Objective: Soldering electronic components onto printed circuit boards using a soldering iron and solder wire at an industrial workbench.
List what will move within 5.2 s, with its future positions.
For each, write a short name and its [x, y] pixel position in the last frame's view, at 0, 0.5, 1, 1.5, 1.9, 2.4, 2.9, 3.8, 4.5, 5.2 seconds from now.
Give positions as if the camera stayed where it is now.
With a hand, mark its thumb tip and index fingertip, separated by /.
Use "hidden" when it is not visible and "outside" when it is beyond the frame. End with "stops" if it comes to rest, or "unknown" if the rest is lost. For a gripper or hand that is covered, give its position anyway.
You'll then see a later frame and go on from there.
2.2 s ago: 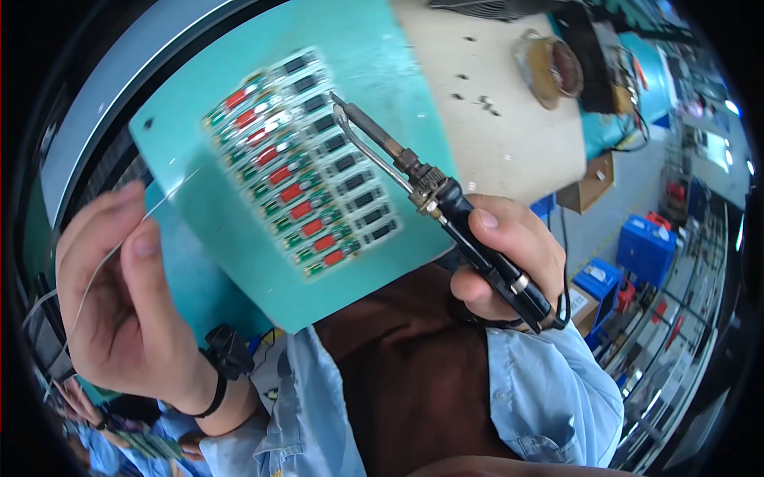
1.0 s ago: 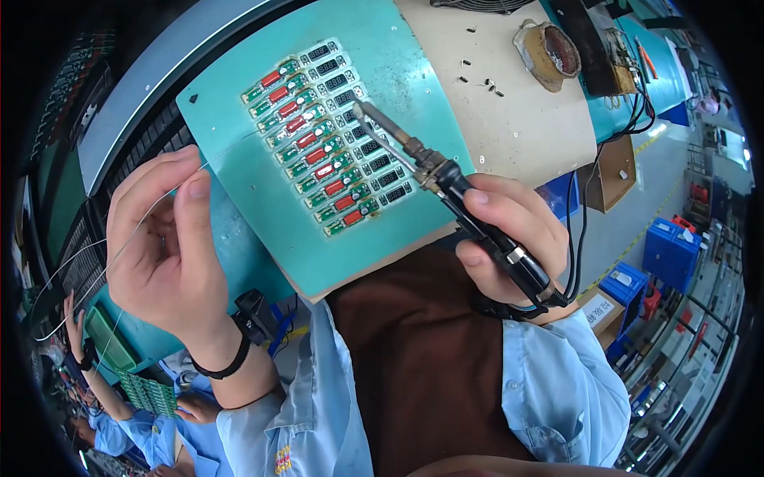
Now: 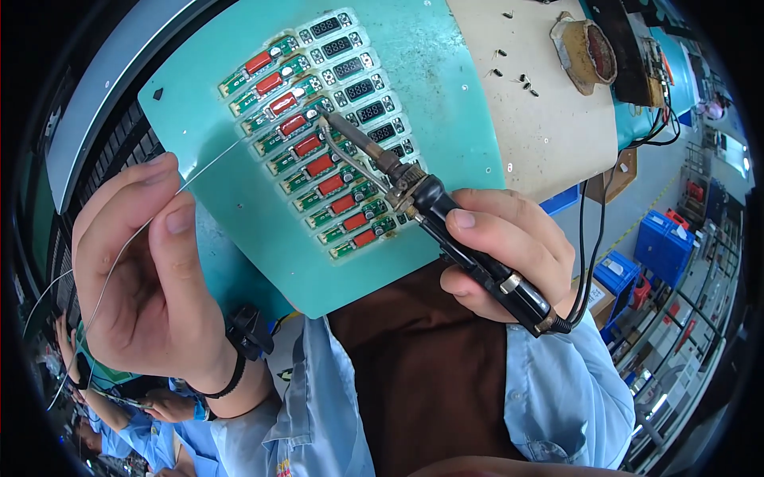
black-handled soldering iron: [434, 202] [429, 201] [430, 200] [428, 203] [447, 215] [441, 224] [436, 222] [456, 237] [444, 241] [470, 254]
thin silver solder wire: [131, 238] [131, 242] [134, 236] [135, 234] [136, 258] [149, 251] [154, 245] hidden [182, 257] [181, 271]
left hand: [159, 196]/[153, 174] [154, 199]/[151, 173] [159, 193]/[156, 167] [159, 191]/[157, 166] [159, 215]/[147, 190] [173, 205]/[165, 180] [183, 198]/[174, 172] unknown

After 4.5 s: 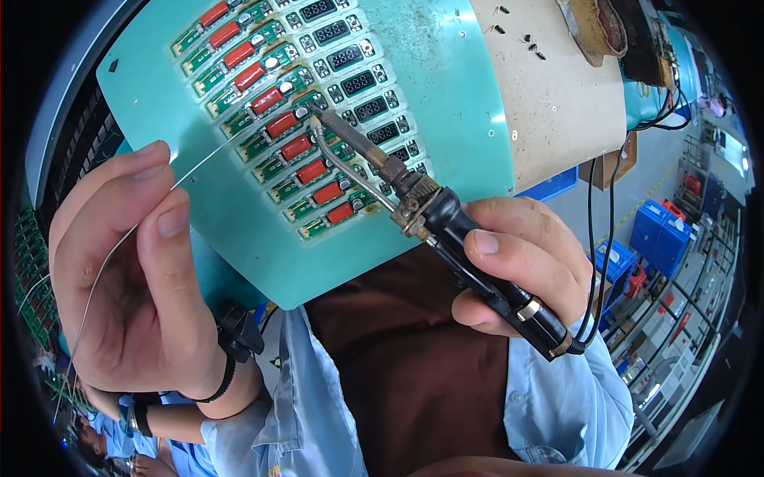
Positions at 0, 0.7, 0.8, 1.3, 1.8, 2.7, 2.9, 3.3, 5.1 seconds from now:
black-handled soldering iron: [441, 213] [473, 231] [482, 233] [458, 232] [449, 232] [468, 249] [465, 249] [461, 249] [467, 257]
thin silver solder wire: [122, 241] [120, 258] [122, 263] [140, 253] [145, 249] [149, 273] [160, 268] [164, 256] [187, 263]
left hand: [147, 197]/[140, 166] [140, 212]/[132, 182] [145, 215]/[136, 184] [164, 211]/[159, 175] [173, 203]/[170, 172] [176, 227]/[169, 195] [191, 220]/[185, 186] [201, 213]/[189, 184] [223, 223]/[217, 200]
right hand: [441, 311]/[462, 234] [452, 318]/[480, 250] [468, 331]/[508, 267] [457, 321]/[482, 257] [447, 317]/[470, 257] [460, 331]/[488, 278] [461, 328]/[486, 276] [458, 328]/[484, 273] [461, 331]/[490, 279]

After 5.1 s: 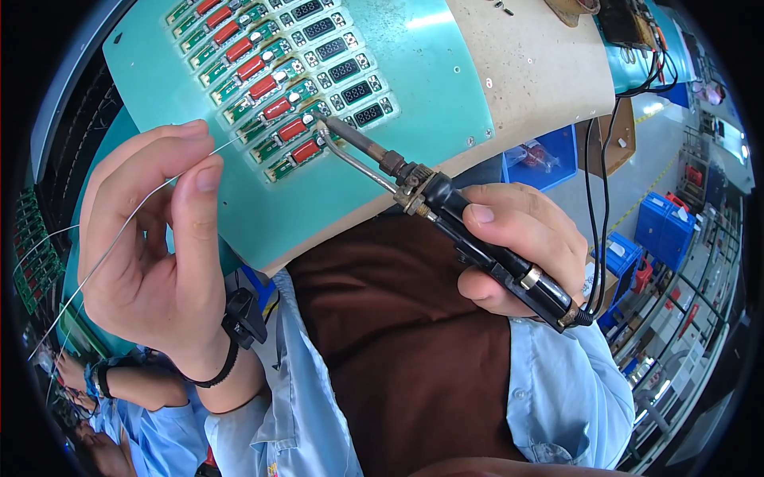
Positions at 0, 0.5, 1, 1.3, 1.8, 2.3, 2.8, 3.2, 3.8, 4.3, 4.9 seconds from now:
black-handled soldering iron: [438, 194] [436, 194] [437, 195] [452, 199] [435, 196] [434, 195] [454, 193] [491, 166] [567, 109] [610, 94] [458, 207]
thin silver solder wire: [152, 194] [152, 185] [146, 191] [148, 193] [156, 189] [157, 186] [140, 200] [148, 204] [123, 162] [88, 244] [131, 206]
left hand: [189, 159]/[185, 136] [191, 154]/[191, 127] [185, 156]/[180, 130] [186, 158]/[181, 131] [198, 151]/[199, 127] [199, 152]/[197, 127] [183, 159]/[177, 137] [174, 172]/[174, 144] [141, 142]/[126, 122] [99, 226]/[90, 201] [174, 166]/[170, 146]
right hand: [442, 287]/[466, 213] [441, 285]/[462, 212] [442, 285]/[463, 216] [452, 293]/[476, 220] [440, 285]/[461, 217] [438, 286]/[460, 215] [451, 284]/[479, 215] [496, 276]/[524, 174] [578, 216]/[601, 112] [613, 104]/[635, 91] [458, 305]/[487, 234]

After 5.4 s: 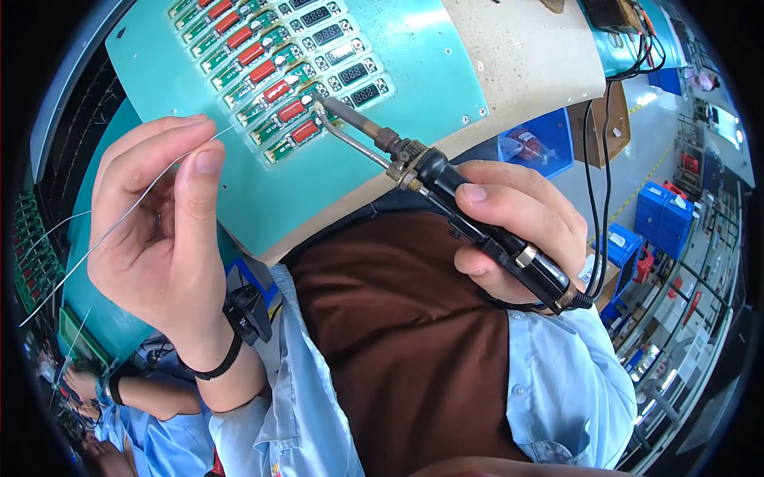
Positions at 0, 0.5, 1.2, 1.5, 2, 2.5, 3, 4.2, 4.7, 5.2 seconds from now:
black-handled soldering iron: [432, 171] [431, 174] [474, 177] [462, 193] [472, 199] [487, 179] [570, 136] [470, 98] [479, 86] [520, 96]
thin silver solder wire: [153, 184] [162, 186] [156, 207] [172, 205] [178, 208] [180, 216] [203, 189] [296, 169] [233, 168] [239, 149]
left hand: [202, 143]/[194, 125] [201, 148]/[199, 130] [195, 165]/[186, 144] [215, 160]/[209, 140] [232, 161]/[221, 143] [229, 171]/[222, 161] [262, 147]/[265, 135] [407, 174]/[415, 170] [362, 157]/[372, 151] [397, 167]/[398, 156]
right hand: [447, 277]/[469, 186] [441, 277]/[464, 191] [473, 268]/[500, 202] [471, 277]/[494, 215] [481, 280]/[506, 219] [480, 237]/[499, 181] [546, 188]/[575, 144] [467, 154]/[488, 141] [464, 141]/[483, 127] [484, 138]/[520, 129]

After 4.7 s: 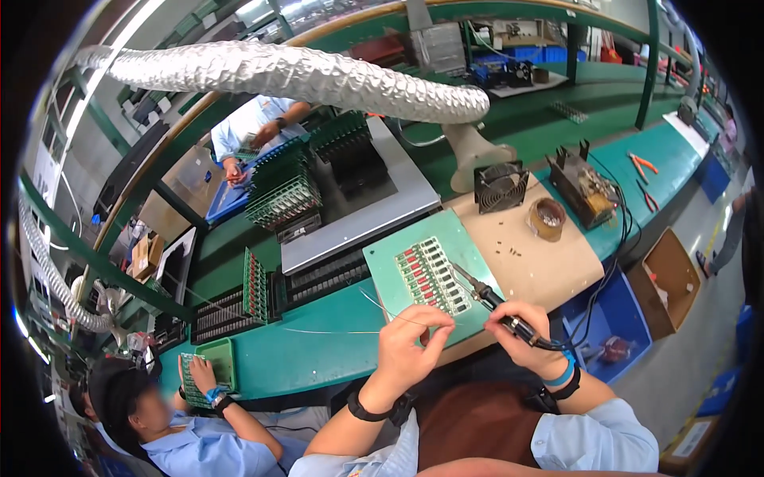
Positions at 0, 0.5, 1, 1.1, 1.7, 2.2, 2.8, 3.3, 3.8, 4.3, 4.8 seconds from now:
black-handled soldering iron: [492, 301] [512, 300] [529, 300] [525, 314] [514, 325] [518, 313] [572, 263] [572, 288] [495, 338] [488, 339] [485, 340]
thin silver solder wire: [406, 320] [407, 318] [370, 320] [366, 319] [374, 318] [364, 320] [364, 321] [371, 321] [381, 317] stops
left hand: [446, 326]/[448, 322] [459, 333]/[459, 328] [405, 315]/[403, 311] [393, 314]/[391, 309] [399, 313]/[395, 308] [395, 312]/[393, 307] [389, 316]/[388, 314] [388, 317]/[388, 314] [398, 313]/[396, 308] [401, 312]/[399, 307] [401, 311]/[402, 307]
right hand: [491, 325]/[494, 316] [502, 324]/[513, 314] [524, 333]/[530, 315] [525, 342]/[529, 316] [519, 345]/[520, 318] [542, 323]/[532, 299] [567, 269]/[574, 248] [599, 310]/[581, 280] [500, 370]/[501, 343] [492, 371]/[495, 344] [486, 379]/[494, 346]

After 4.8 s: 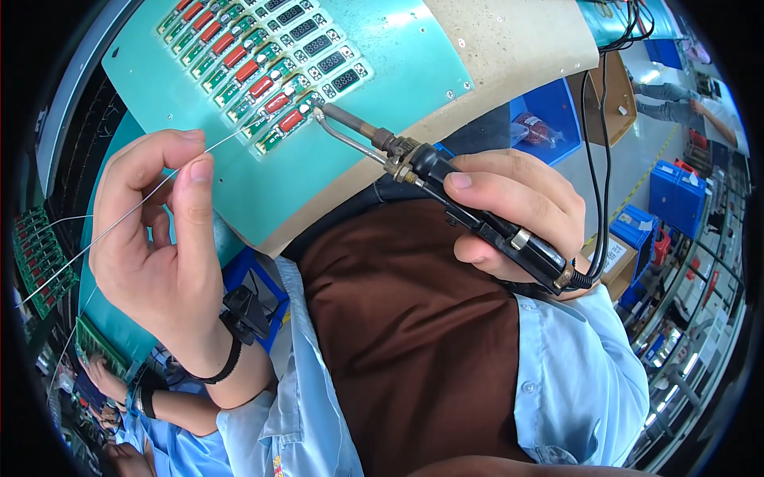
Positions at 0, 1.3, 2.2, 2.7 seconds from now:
black-handled soldering iron: [426, 166] [429, 165] [563, 66] outside
thin silver solder wire: [158, 188] hidden [151, 216] [142, 216]
right hand: [447, 273]/[451, 180] [449, 279]/[454, 182] [576, 125]/[576, 68] [589, 8]/outside

